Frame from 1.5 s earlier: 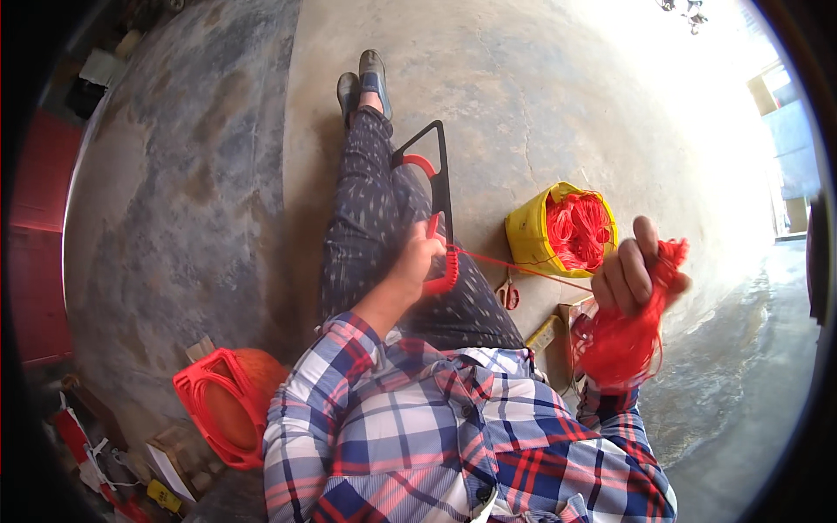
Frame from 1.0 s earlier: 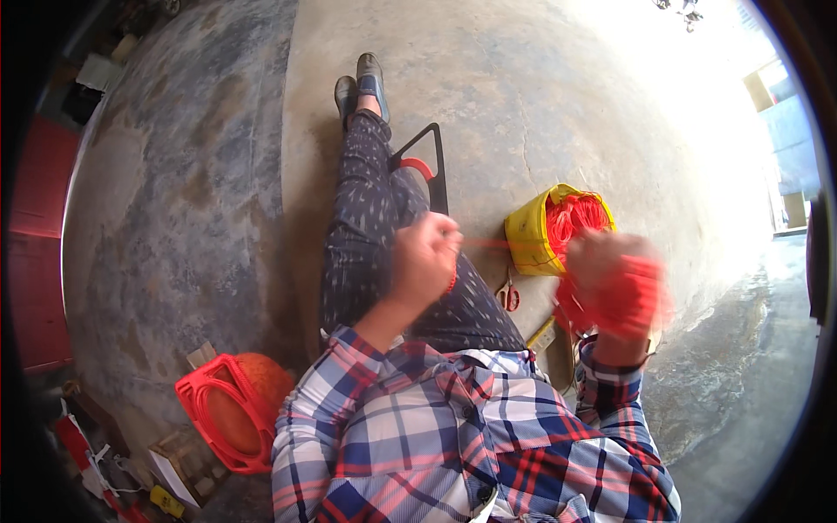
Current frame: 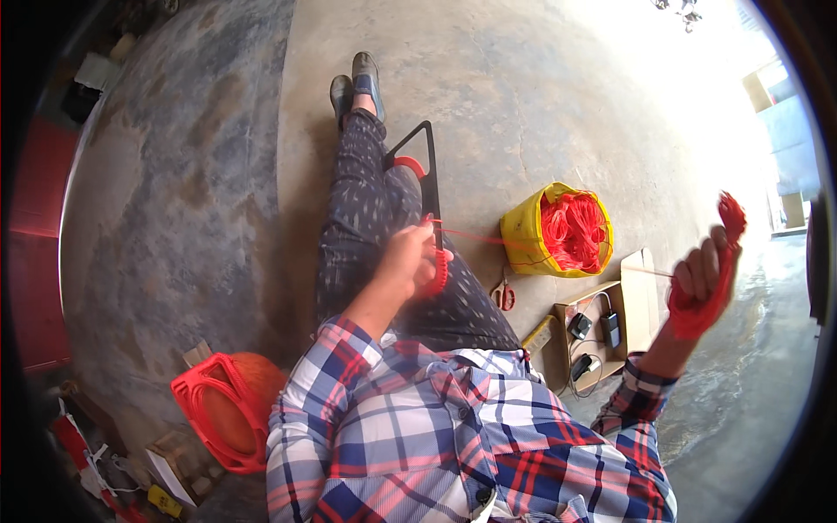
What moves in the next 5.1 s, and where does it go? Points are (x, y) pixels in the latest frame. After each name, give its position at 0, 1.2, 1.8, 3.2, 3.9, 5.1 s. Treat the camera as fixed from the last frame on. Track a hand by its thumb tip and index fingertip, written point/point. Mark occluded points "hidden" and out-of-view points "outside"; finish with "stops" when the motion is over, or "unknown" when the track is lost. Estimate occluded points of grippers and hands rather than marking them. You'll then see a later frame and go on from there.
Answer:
bundle of red plastic cord: (713, 277) (461, 256) (465, 275) (454, 239) (549, 269) (438, 265)
left hand: (428, 220)/(434, 238) (444, 295)/(438, 280) (446, 298)/(440, 280) (425, 242)/(427, 221) (434, 271)/(435, 233) (424, 244)/(414, 242)
right hand: (736, 245)/(724, 244) (436, 247)/(434, 256) (447, 268)/(442, 267) (456, 251)/(462, 236) (554, 248)/(534, 231) (443, 274)/(442, 258)

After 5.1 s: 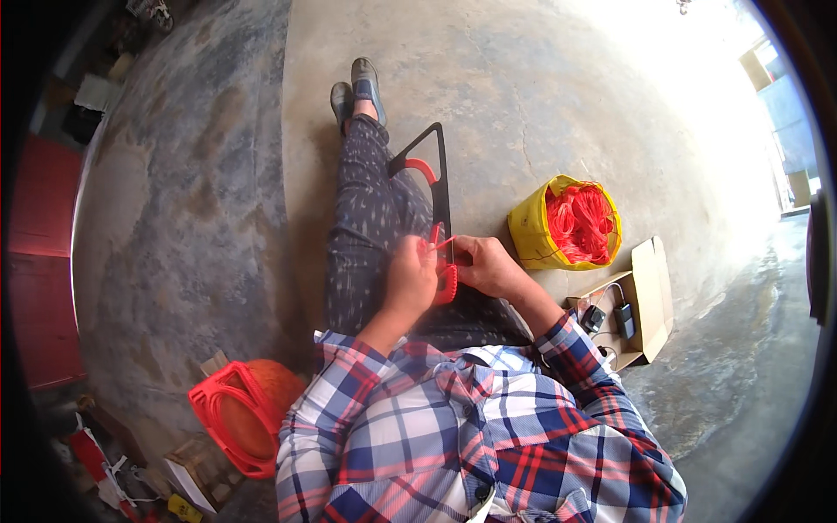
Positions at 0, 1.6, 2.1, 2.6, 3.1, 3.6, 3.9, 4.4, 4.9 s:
bundle of red plastic cord: (445, 264) (431, 254) (511, 234) (697, 434) (507, 264) (449, 253) (634, 253) (613, 253) (421, 244)
left hand: (429, 244)/(420, 243) (435, 256)/(438, 232) (430, 246)/(428, 226) (443, 257)/(447, 234) (418, 226)/(415, 237) (440, 223)/(436, 234) (440, 228)/(442, 249) (444, 252)/(440, 252) (403, 240)/(421, 226)
right hand: (450, 273)/(449, 258) (495, 257)/(471, 263) (512, 246)/(523, 230) (739, 428)/(691, 422) (514, 282)/(517, 265) (454, 268)/(453, 238) (659, 229)/(627, 210) (625, 236)/(613, 228) (495, 230)/(487, 233)

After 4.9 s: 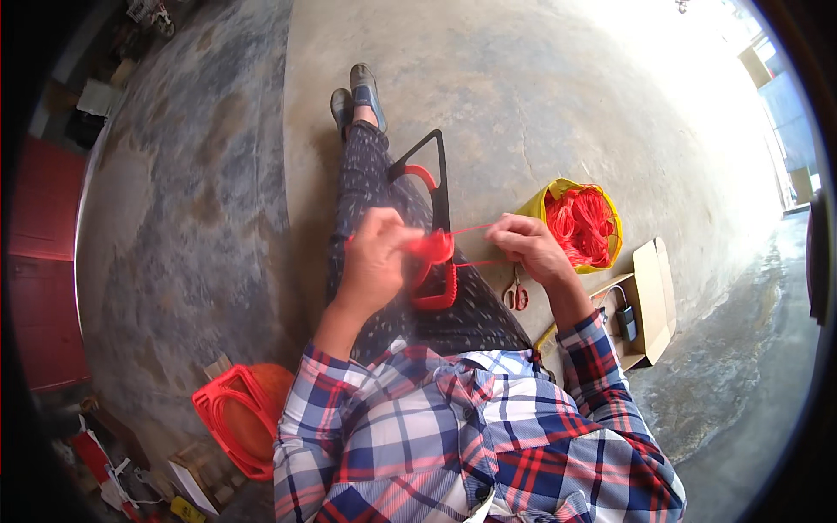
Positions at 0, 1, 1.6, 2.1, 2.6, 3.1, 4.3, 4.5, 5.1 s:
bundle of red plastic cord: (421, 248) (594, 422) (487, 323) (431, 249) (520, 221) (646, 284) (475, 239) (567, 214) (482, 265)
left hand: (403, 245)/(421, 231) (444, 258)/(447, 234) (412, 228)/(409, 230) (425, 256)/(424, 251) (436, 229)/(437, 236) (440, 249)/(454, 253) (435, 246)/(435, 232) (432, 246)/(433, 227) (443, 264)/(447, 234)
right hand: (495, 234)/(487, 237) (650, 326)/(590, 328) (484, 341)/(482, 311) (446, 267)/(444, 245) (536, 210)/(520, 197) (659, 260)/(642, 250) (478, 252)/(475, 238) (606, 221)/(594, 199) (471, 258)/(466, 248)

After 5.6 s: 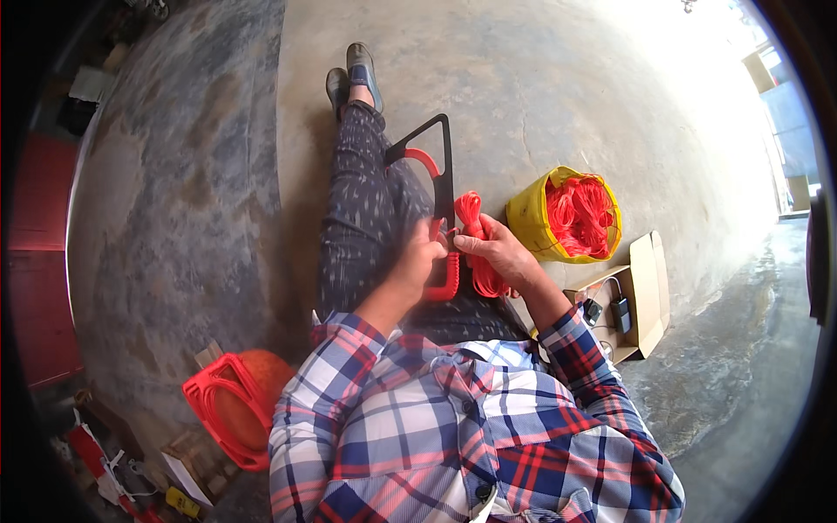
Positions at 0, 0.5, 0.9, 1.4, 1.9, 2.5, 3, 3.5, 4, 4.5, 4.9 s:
bundle of red plastic cord: (476, 242) (486, 244) (504, 289) (467, 248) (433, 254) (448, 249) (417, 240) (676, 229) (472, 241) (559, 250) (476, 258)
left hand: (444, 250)/(448, 218) (448, 248)/(453, 220) (445, 245)/(450, 223) (418, 216)/(412, 228) (345, 196)/(338, 161) (436, 218)/(430, 227) (394, 214)/(394, 227) (458, 233)/(448, 241) (428, 226)/(425, 219) (439, 239)/(437, 221) (481, 254)/(487, 235)
right hand: (456, 238)/(457, 228) (472, 247)/(474, 232) (490, 311)/(479, 281) (484, 250)/(482, 241) (456, 260)/(453, 243) (449, 257)/(448, 241) (443, 250)/(443, 224) (692, 217)/(676, 211) (468, 232)/(459, 233) (551, 246)/(546, 250) (496, 266)/(457, 289)

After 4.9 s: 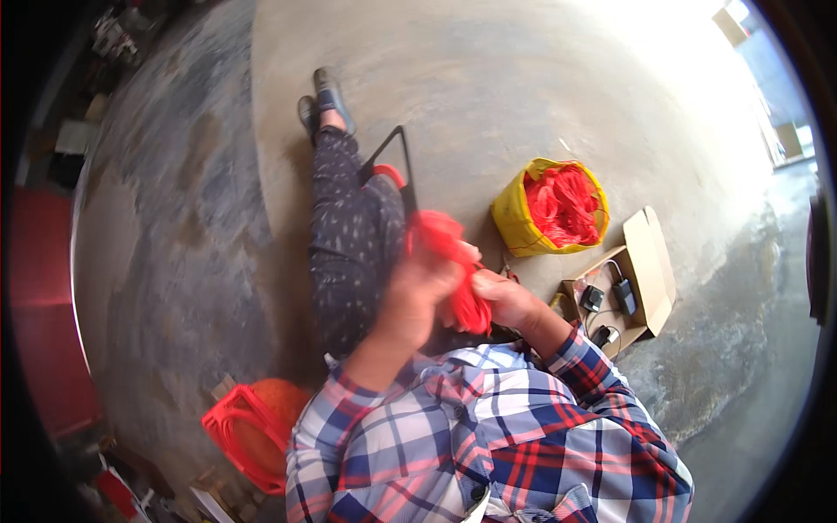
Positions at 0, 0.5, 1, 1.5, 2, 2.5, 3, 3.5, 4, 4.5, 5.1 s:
black plastic frame with red ring: (409, 203) (409, 203) (418, 210) (424, 214) (424, 212) (422, 211) (416, 210) (413, 209) (432, 205) (415, 207) (410, 212)
bundle of red plastic cord: (454, 268) (420, 267) (590, 226) (474, 276) (516, 283) (431, 265) (536, 215) (646, 243) (411, 258) (420, 262) (601, 213)
left hand: (455, 264)/(461, 244) (413, 268)/(411, 256) (424, 254)/(427, 232) (429, 262)/(432, 233) (425, 259)/(414, 229) (413, 248)/(405, 258) (416, 228)/(417, 235) (419, 248)/(416, 227) (397, 251)/(401, 215) (414, 261)/(413, 252) (411, 253)/(418, 235)
right hand: (475, 273)/(442, 300) (433, 277)/(426, 263) (631, 222)/(624, 201) (461, 271)/(449, 254) (508, 286)/(496, 262) (442, 271)/(435, 258) (553, 193)/(532, 188) (658, 218)/(646, 225) (467, 261)/(451, 283) (431, 273)/(425, 259) (623, 208)/(604, 180)

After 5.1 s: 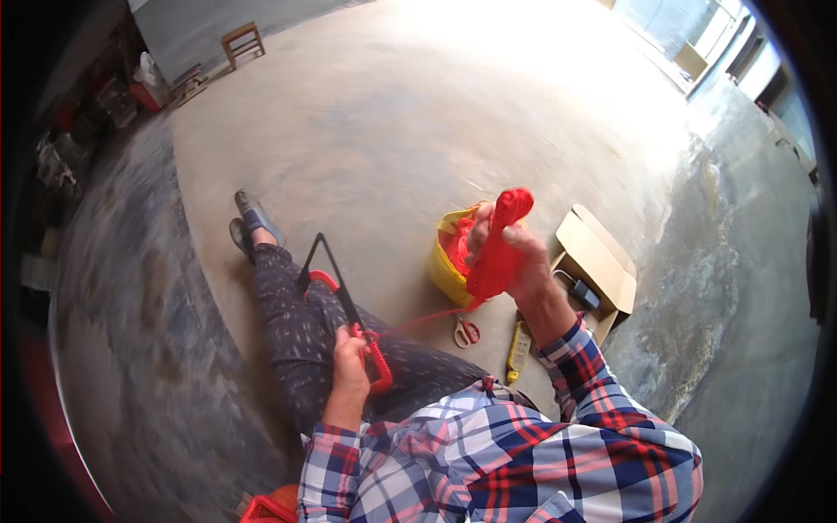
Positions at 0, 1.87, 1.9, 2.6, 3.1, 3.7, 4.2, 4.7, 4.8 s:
black plastic frame with red ring: (348, 305) (356, 285) (358, 284) (385, 279) (397, 281) (399, 279) (400, 275) (393, 273) (394, 268)
bundle of red plastic cord: (497, 248) (468, 249) (477, 242) (457, 314) (489, 331) (489, 321) (485, 316) (462, 324) (457, 326)
left hand: (361, 340)/(361, 322) (370, 305)/(372, 315) (374, 305)/(373, 315) (400, 311)/(397, 311) (414, 326)/(405, 307) (407, 311)/(412, 310) (407, 309)/(412, 307) (399, 301)/(405, 310) (401, 301)/(406, 301)
right hand: (515, 235)/(491, 218) (470, 202)/(465, 216) (492, 186)/(490, 204) (436, 311)/(447, 315) (471, 326)/(482, 327) (465, 304)/(476, 314) (456, 276)/(450, 291) (429, 297)/(430, 301) (420, 297)/(421, 301)

